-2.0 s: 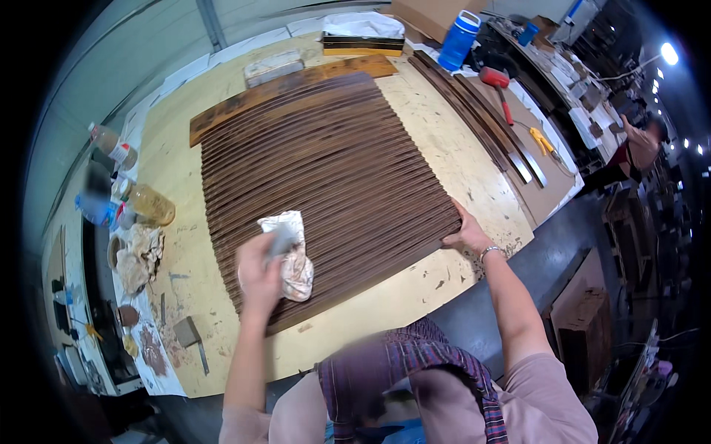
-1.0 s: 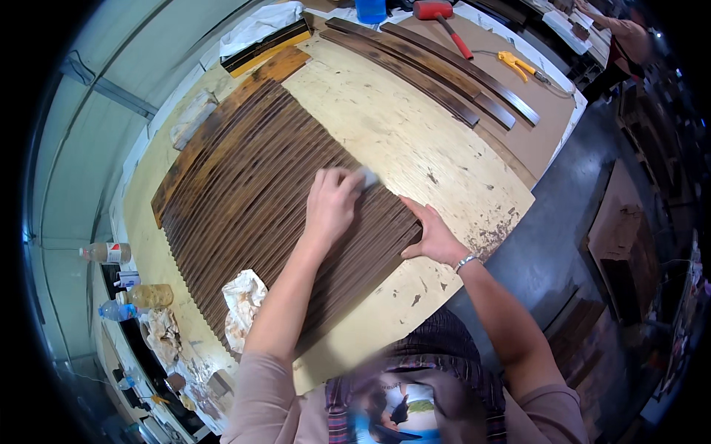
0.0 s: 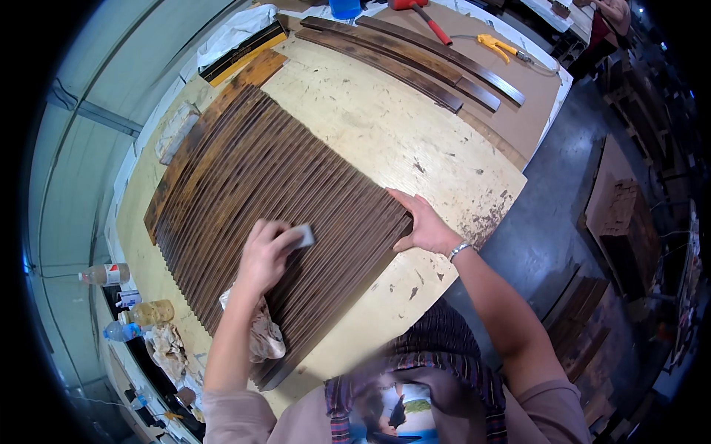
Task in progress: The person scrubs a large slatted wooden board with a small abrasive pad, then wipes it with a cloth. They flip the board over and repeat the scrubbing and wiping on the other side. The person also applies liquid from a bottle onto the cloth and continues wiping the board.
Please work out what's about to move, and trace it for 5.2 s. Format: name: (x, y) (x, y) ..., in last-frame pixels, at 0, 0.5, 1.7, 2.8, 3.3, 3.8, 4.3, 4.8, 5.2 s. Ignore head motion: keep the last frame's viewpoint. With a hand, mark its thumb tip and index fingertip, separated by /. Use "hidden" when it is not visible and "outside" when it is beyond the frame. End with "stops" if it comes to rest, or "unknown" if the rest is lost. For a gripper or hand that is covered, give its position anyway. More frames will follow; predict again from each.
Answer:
small gray abrasive pad: (302, 236) (369, 181) (245, 321) (211, 406) stops
stained white cloth: (256, 327) (256, 327) (256, 327) (232, 355) (244, 289) (424, 171) (371, 219) (283, 310) (257, 361)
left hand: (290, 246)/(301, 231) (354, 191)/(364, 176) (262, 320)/(253, 311) (228, 372)/(220, 369) (301, 357)/(261, 340) (297, 359)/(257, 344) (293, 360)/(256, 344) (323, 308)/(304, 284) (281, 371)/(272, 358)
right hand: (399, 247)/(391, 190) (401, 244)/(391, 190) (417, 232)/(404, 179) (261, 359)/(237, 344) (288, 292)/(258, 287) (426, 156)/(403, 147) (411, 232)/(387, 232) (342, 301)/(314, 241) (380, 284)/(339, 232)

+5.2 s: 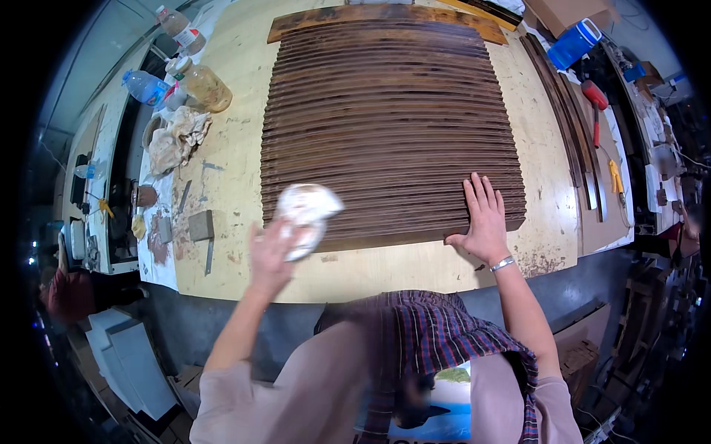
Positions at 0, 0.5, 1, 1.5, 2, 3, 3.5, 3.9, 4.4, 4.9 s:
stained white cloth: (304, 218) (334, 231) (432, 223) (492, 207) (511, 195) (404, 150) (311, 152) (311, 152) (320, 164) (240, 132)
left hand: (294, 247)/(304, 228) (322, 258)/(335, 255) (368, 250)/(374, 204) (366, 249)/(372, 204) (367, 248)/(374, 202) (349, 165)/(357, 148) (317, 249)/(302, 189) (324, 269)/(307, 213) (300, 228)/(284, 191) (211, 156)/(204, 146)
right hand: (451, 242)/(468, 179) (453, 235)/(468, 179) (432, 242)/(426, 218) (489, 226)/(488, 205) (483, 205)/(495, 197) (487, 237)/(506, 199) (464, 239)/(474, 179) (473, 246)/(476, 200) (471, 247)/(480, 198) (450, 241)/(454, 180)

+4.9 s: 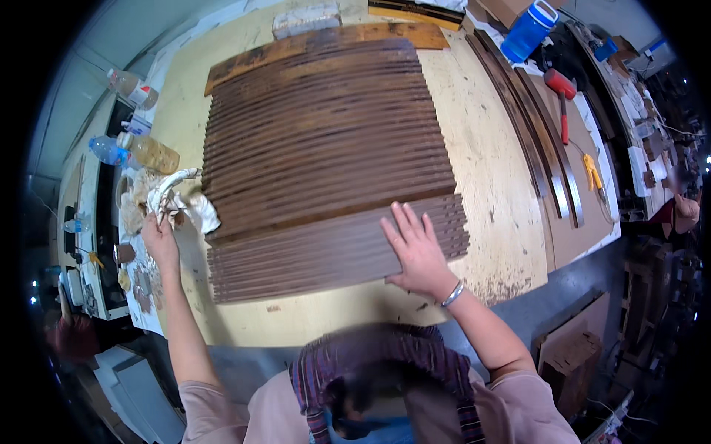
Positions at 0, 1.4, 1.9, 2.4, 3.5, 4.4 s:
dark slatted wooden board: (328, 166) (355, 172) (341, 188) (338, 194) (340, 200) (330, 195)
stained white cloth: (181, 202) hidden (185, 184) (185, 184) (189, 181) (266, 218)
left hand: (170, 218)/(163, 208) (324, 98)/(312, 91) (331, 101)/(317, 95) (325, 99)/(316, 88) (193, 198)/(185, 190) (296, 252)/(297, 249)
right hand: (391, 280)/(385, 220) (383, 289)/(374, 256) (420, 160)/(436, 124) (422, 100)/(428, 83) (439, 99)/(452, 80) (387, 244)/(388, 195)

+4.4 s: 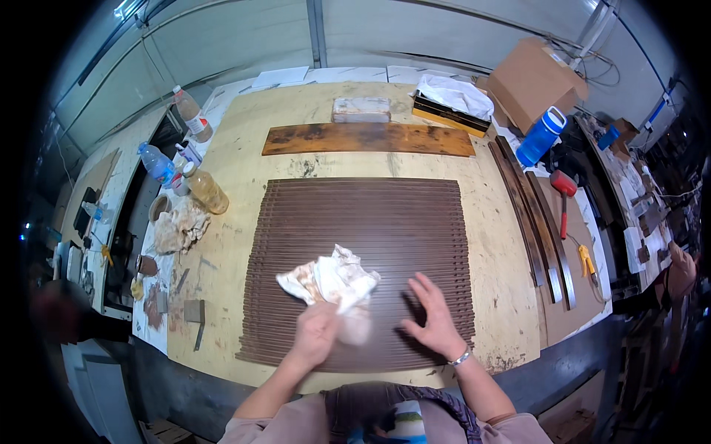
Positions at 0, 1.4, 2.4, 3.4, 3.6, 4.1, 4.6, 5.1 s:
stained white cloth: (331, 284) (352, 314) (353, 305) (350, 306) (359, 308) (346, 294) (354, 312) (296, 308)
left hand: (337, 315)/(337, 313) outside outside outside/(234, 431) outside/(234, 433) (282, 401)/(278, 381) (330, 311)/(329, 303) (268, 274)/(266, 278)
right hand: (410, 319)/(417, 281) (402, 331)/(400, 325) (398, 327)/(403, 319) (396, 328)/(402, 321) (398, 328)/(405, 321) (398, 321)/(396, 318) (415, 322)/(394, 314) (386, 329)/(387, 306)

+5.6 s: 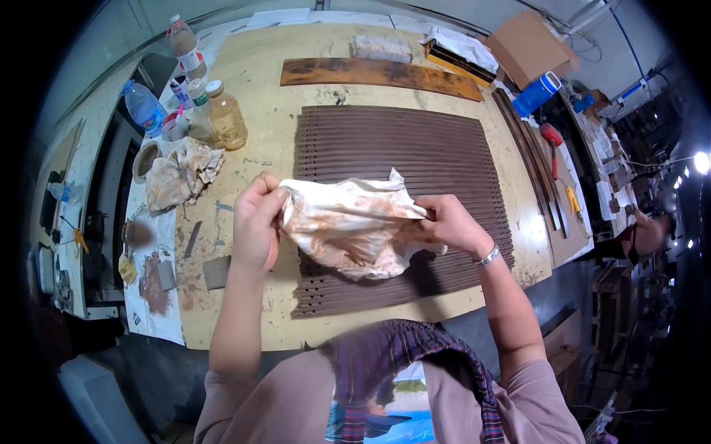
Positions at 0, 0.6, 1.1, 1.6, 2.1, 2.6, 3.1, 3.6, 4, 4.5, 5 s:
stained white cloth: (355, 225) (368, 217) (338, 229) (287, 243) (290, 218) (302, 218) (293, 221) (297, 220) (383, 218) (418, 247) (449, 243)
white-capped bottle of amber liquid: (227, 118) (227, 118) (227, 118) (228, 116) (257, 129) (306, 118) (266, 116) stops
left hand: (288, 193)/(286, 199) (358, 238)/(354, 205) (311, 231)/(320, 217) (246, 249)/(258, 234) (244, 200)/(244, 178) (260, 191)/(262, 173) (247, 210)/(248, 188) (254, 227)/(256, 196) (411, 240)/(425, 220) (453, 290)/(471, 267) (471, 282)/(486, 261)
right hand: (421, 224)/(418, 222) (412, 203)/(393, 188) (360, 194)/(357, 196) (226, 132)/(240, 100) (270, 136)/(248, 120) (304, 138)/(288, 136) (263, 134)/(255, 108) (352, 154)/(354, 105) (496, 284)/(508, 235) (481, 282)/(498, 236) (476, 280)/(495, 238)

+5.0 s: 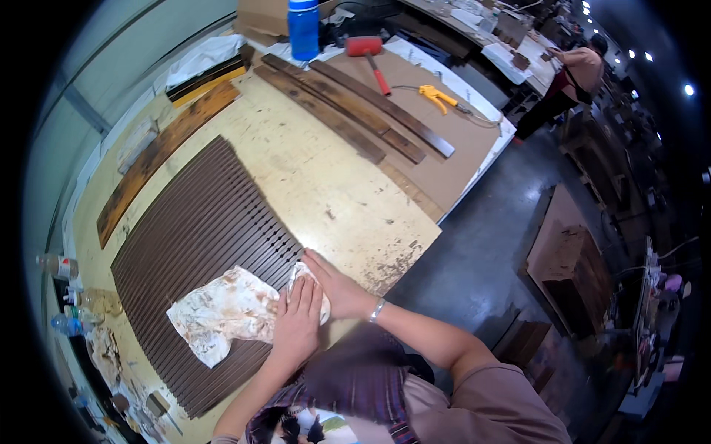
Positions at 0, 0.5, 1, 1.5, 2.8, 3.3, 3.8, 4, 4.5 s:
stained white cloth: (239, 311) (237, 311) (237, 308) (226, 312) (202, 388) (190, 390) (175, 395) (204, 394) (226, 414)
left hand: (307, 323)/(310, 290) (306, 332)/(305, 295) (311, 306)/(304, 269) (285, 312)/(279, 278) (240, 359)/(228, 341) (212, 375)/(197, 356) (202, 387)/(189, 376) (232, 377)/(209, 362) (242, 402)/(227, 385)
right hand: (319, 312)/(306, 254) (317, 305)/(306, 255) (321, 314)/(316, 248) (320, 313)/(315, 248) (304, 298)/(281, 257) (300, 298)/(280, 257) stops

